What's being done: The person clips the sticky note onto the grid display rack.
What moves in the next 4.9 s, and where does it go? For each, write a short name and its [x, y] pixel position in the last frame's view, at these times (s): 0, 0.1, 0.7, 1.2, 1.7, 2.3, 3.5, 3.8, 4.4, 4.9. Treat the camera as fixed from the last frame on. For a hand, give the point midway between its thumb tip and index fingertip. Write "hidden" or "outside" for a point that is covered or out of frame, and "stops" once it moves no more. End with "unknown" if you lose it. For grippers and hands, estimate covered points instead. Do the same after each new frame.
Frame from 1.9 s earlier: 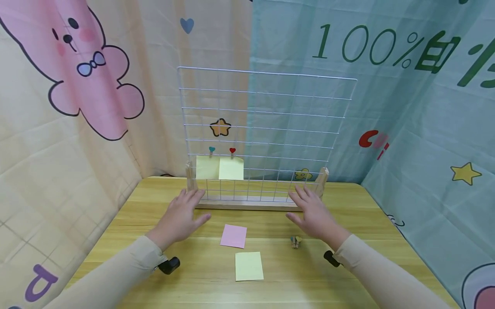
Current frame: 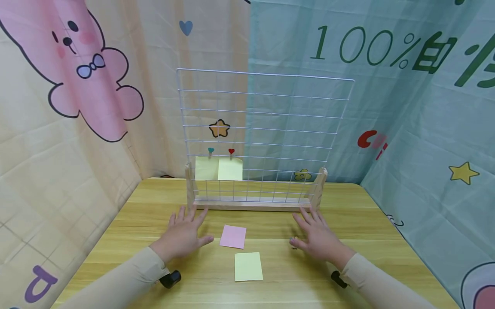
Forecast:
pink sticky note: [233, 237] [233, 237] [233, 237] [233, 237] [233, 237] [233, 237] [234, 237] [234, 237] [235, 233] [237, 227]
left hand: [208, 224] [207, 225] [213, 227] [223, 229] [225, 231] [227, 233] [228, 234] [227, 232] [228, 225] [228, 224]
right hand: [291, 228] [292, 229] [293, 237] [295, 242] [296, 243] [296, 242] [292, 244] [293, 247] [293, 250] [298, 250]

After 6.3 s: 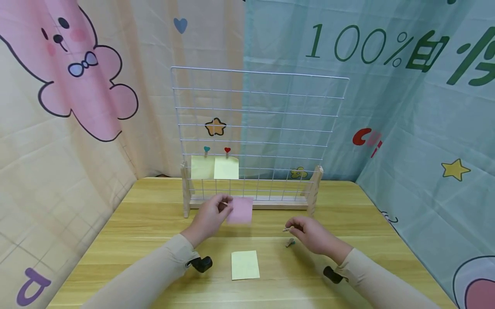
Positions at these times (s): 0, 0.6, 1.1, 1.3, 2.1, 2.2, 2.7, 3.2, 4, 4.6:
pink sticky note: [240, 210] [241, 194] [243, 182] [245, 179] [243, 168] [243, 169] [245, 168] stops
wooden clip with yellow heart: [288, 229] [285, 215] [282, 201] [280, 196] [269, 177] [268, 174] [264, 162] [256, 157] stops
left hand: [231, 206] [233, 192] [234, 181] [236, 176] [236, 167] [237, 167] stops
right hand: [287, 231] [285, 218] [282, 204] [279, 197] [270, 176] [269, 174] [260, 162] [256, 156] [254, 154] [253, 153]

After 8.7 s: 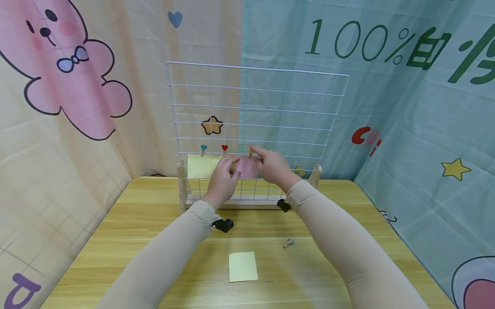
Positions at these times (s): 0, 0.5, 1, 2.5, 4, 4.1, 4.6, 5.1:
left hand: [238, 164] [238, 164] [237, 167] [217, 190] [208, 212] [208, 213] [210, 220] [219, 237]
right hand: [251, 152] [251, 152] [250, 153] [284, 186] [297, 214] [298, 216] [295, 223] [289, 240]

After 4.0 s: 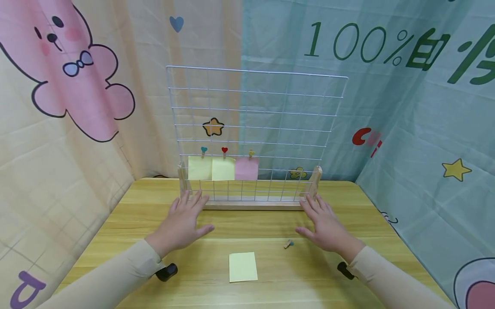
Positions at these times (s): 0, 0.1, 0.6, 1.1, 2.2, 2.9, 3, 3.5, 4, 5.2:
left hand: [209, 212] [209, 213] [210, 220] [219, 237] [227, 261] [228, 261] [228, 261] [233, 266] [233, 270] [235, 272]
right hand: [297, 215] [297, 216] [294, 224] [289, 241] [289, 248] stops

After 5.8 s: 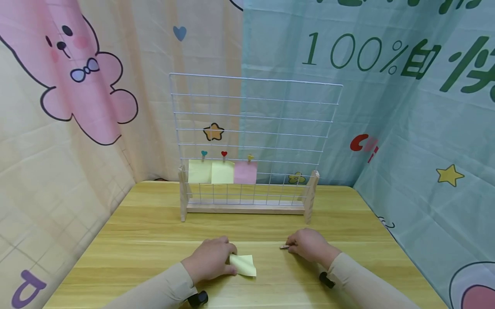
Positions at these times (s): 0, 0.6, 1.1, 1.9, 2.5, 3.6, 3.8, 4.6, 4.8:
pale yellow sticky note: [242, 265] [271, 283] [271, 283] [273, 284] [274, 283] [274, 278] [269, 280] [260, 256] [259, 249]
wooden clip with teal heart: [285, 247] [287, 247] [288, 246] [289, 242] [290, 241] [290, 241] [290, 239] [291, 232] [291, 230]
left hand: [235, 267] [241, 266] [261, 283] [271, 290] [272, 288] [271, 280] [271, 277] [262, 248] [261, 238]
right hand: [287, 251] [289, 251] [290, 249] [292, 247] [292, 246] [291, 244] [290, 242] [290, 232] [290, 230]

